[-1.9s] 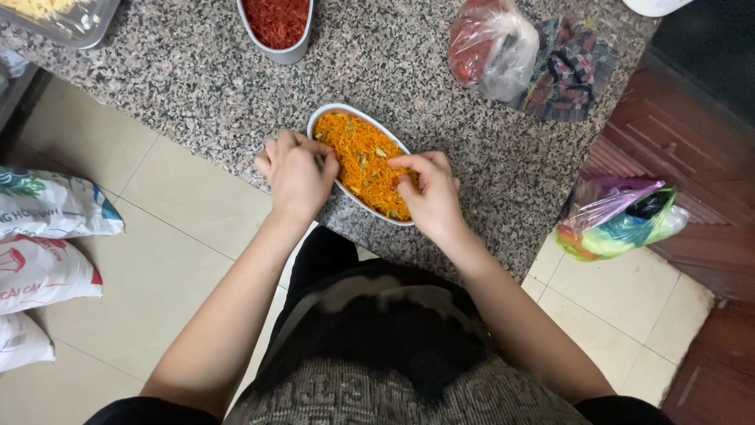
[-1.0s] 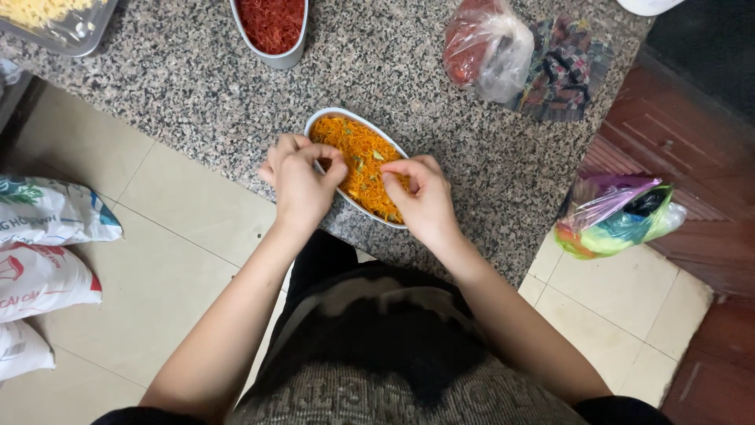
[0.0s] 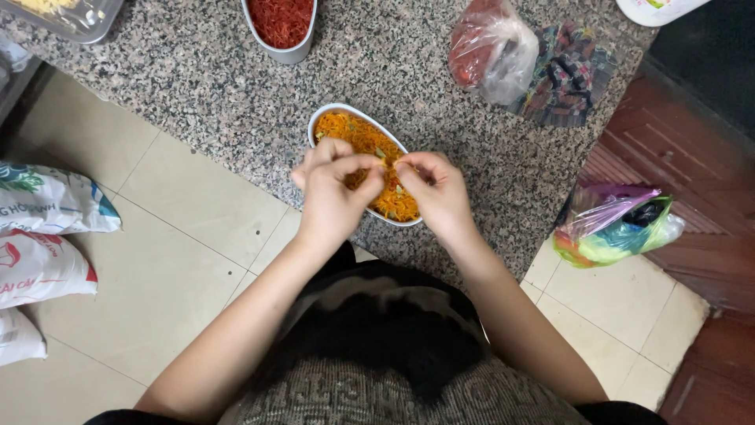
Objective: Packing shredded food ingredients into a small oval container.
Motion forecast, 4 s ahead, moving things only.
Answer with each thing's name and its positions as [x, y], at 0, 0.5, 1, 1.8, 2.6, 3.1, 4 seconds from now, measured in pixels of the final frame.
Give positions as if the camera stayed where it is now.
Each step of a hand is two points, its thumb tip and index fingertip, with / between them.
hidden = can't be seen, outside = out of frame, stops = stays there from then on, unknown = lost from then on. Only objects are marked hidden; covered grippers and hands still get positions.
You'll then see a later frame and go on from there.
pinch of orange food shreds: [390, 168] [394, 181] hidden hidden [355, 137] [353, 131] [348, 132]
left hand: [381, 180]/[376, 167] [344, 168]/[334, 164] [330, 183]/[319, 161] [310, 198]/[303, 180] [333, 152]/[330, 144] [335, 138]/[330, 131] [341, 146]/[335, 138]
right hand: [401, 170]/[401, 165] [396, 186]/[403, 177] [367, 149]/[356, 134] [370, 134]/[361, 126] [377, 131]/[372, 133] [373, 133]/[370, 132] [360, 133]/[356, 132]

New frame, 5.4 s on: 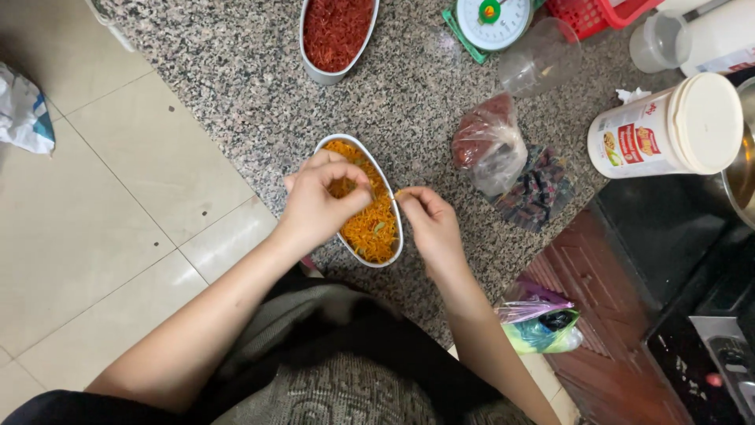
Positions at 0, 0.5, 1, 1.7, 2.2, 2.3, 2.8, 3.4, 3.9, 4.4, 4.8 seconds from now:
pinch of orange food shreds: [389, 195] [379, 207] [379, 185] [368, 171] [359, 165] [355, 172] [367, 173] [372, 174] [376, 176] [380, 187] [358, 179]
left hand: [368, 197]/[362, 188] [353, 185]/[342, 179] [334, 182]/[333, 169] [328, 189]/[327, 175] [335, 180]/[334, 175] [345, 180]/[341, 174] [359, 177]/[364, 174] [368, 185]/[363, 179] [370, 188]/[364, 179] [371, 195]/[369, 185] [351, 181]/[351, 177]
right hand: [405, 197]/[397, 197] [382, 215]/[380, 204] [381, 193]/[384, 185] [372, 176]/[376, 170] [364, 165]/[368, 161] [365, 174]/[369, 170] [371, 184]/[374, 178] [377, 182]/[380, 175] [381, 183]/[383, 178] [391, 185]/[389, 182] [402, 191]/[402, 182]

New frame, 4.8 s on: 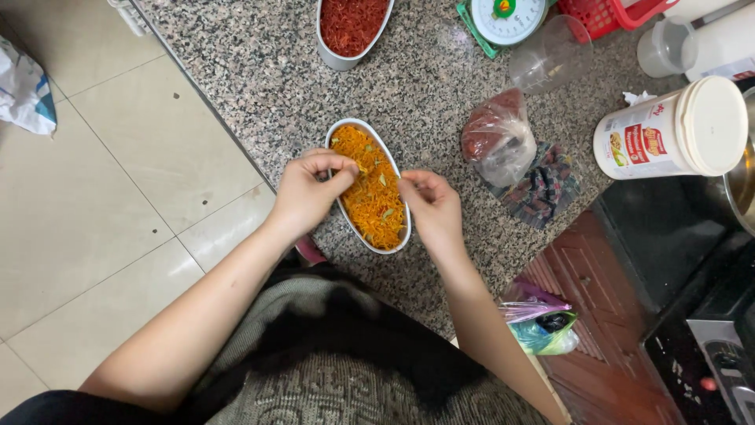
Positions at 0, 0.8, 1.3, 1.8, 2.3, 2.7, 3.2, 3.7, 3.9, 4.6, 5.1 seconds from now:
pinch of orange food shreds: [360, 170] [372, 186] [360, 179] [369, 180] [374, 183] [380, 187] [373, 195] [373, 195] [373, 195] [374, 192] [374, 184]
left hand: [352, 174]/[352, 169] [333, 167]/[343, 147] [339, 191]/[340, 179] [366, 187]/[365, 181] [369, 188]/[368, 186] [364, 188]/[364, 187] [346, 170]/[350, 161] [344, 175]/[341, 162] [344, 169]/[344, 166] [357, 180]/[355, 178] [370, 189]/[365, 188]
right hand: [402, 186]/[402, 178] [374, 193]/[380, 183] [363, 186]/[372, 179] [376, 189]/[385, 182] [379, 190]/[384, 181] [396, 192]/[395, 188] [397, 192]/[396, 183] [388, 206]/[387, 190] [375, 207]/[382, 191] [381, 196]/[382, 189] [380, 192]/[380, 187]

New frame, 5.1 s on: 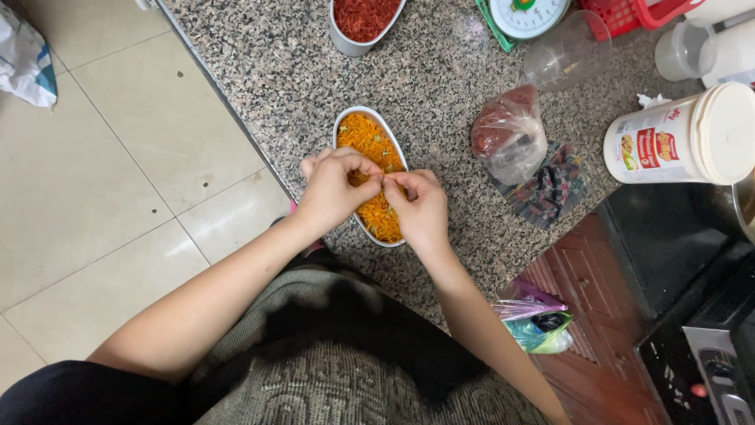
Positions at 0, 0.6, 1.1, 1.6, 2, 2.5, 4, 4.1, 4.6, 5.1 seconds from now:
pinch of orange food shreds: [385, 176] [370, 168] hidden hidden hidden [391, 191] [396, 187] [395, 185] [394, 182] [393, 199]
left hand: [379, 181]/[374, 179] [364, 170]/[361, 164] [347, 170]/[344, 157] [331, 166]/[338, 151] [329, 158]/[334, 147] [332, 163]/[337, 155] [380, 192]/[378, 187] [380, 192]/[378, 188] [376, 186]/[376, 181] [364, 184]/[356, 181]
right hand: [388, 184]/[389, 179] [407, 181]/[412, 179] [397, 217]/[406, 197] [393, 208]/[398, 195] [369, 206]/[381, 193] [392, 203]/[396, 193] [409, 192]/[406, 187] [407, 192]/[405, 186] [406, 188]/[408, 181] [404, 201]/[408, 194]

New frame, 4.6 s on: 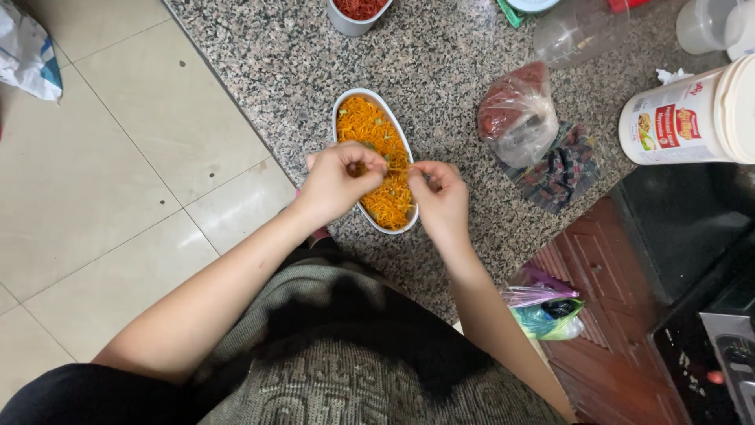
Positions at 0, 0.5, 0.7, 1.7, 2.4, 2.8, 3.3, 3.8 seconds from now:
pinch of orange food shreds: [398, 170] [397, 188] [397, 188] [397, 182] [396, 179] [393, 182] [400, 179] [393, 179]
left hand: [381, 174]/[381, 169] [369, 172]/[360, 169] [365, 169]/[359, 163] [389, 182]/[388, 183] [390, 185]/[384, 182] [391, 193]/[383, 189] [381, 183]/[383, 182] [377, 180]/[372, 173]
right hand: [412, 175]/[414, 168] [411, 189]/[414, 181] [406, 204]/[411, 194] [399, 190]/[402, 180] [401, 187]/[403, 178] [397, 191]/[402, 180] [415, 181]/[414, 177] [409, 185]/[410, 172]

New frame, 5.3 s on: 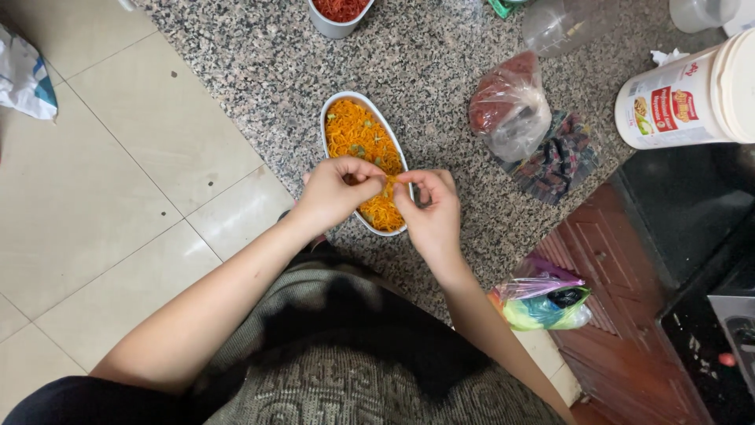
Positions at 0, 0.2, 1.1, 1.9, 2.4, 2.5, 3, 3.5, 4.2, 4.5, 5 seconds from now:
pinch of orange food shreds: [392, 179] [386, 176] [383, 174] [387, 216] [393, 178] [393, 176] [389, 178] [390, 180] [382, 186] [385, 187] [390, 186]
left hand: [380, 183]/[382, 182] [373, 174]/[376, 177] [365, 162]/[374, 163] [352, 169]/[363, 156] [383, 185]/[380, 180] [384, 184]/[379, 180] [385, 185]/[379, 184] [379, 188]/[375, 185] [378, 197]/[374, 191] [370, 193]/[375, 180] [382, 198]/[379, 187]
right hand: [398, 188]/[402, 180] [403, 189]/[404, 179] [399, 177]/[396, 173] [389, 228]/[384, 214] [405, 182]/[399, 177] [404, 181]/[399, 176] [395, 184]/[394, 177] [402, 183]/[399, 179] [391, 187]/[384, 186] [398, 188]/[391, 185] [402, 183]/[395, 180]

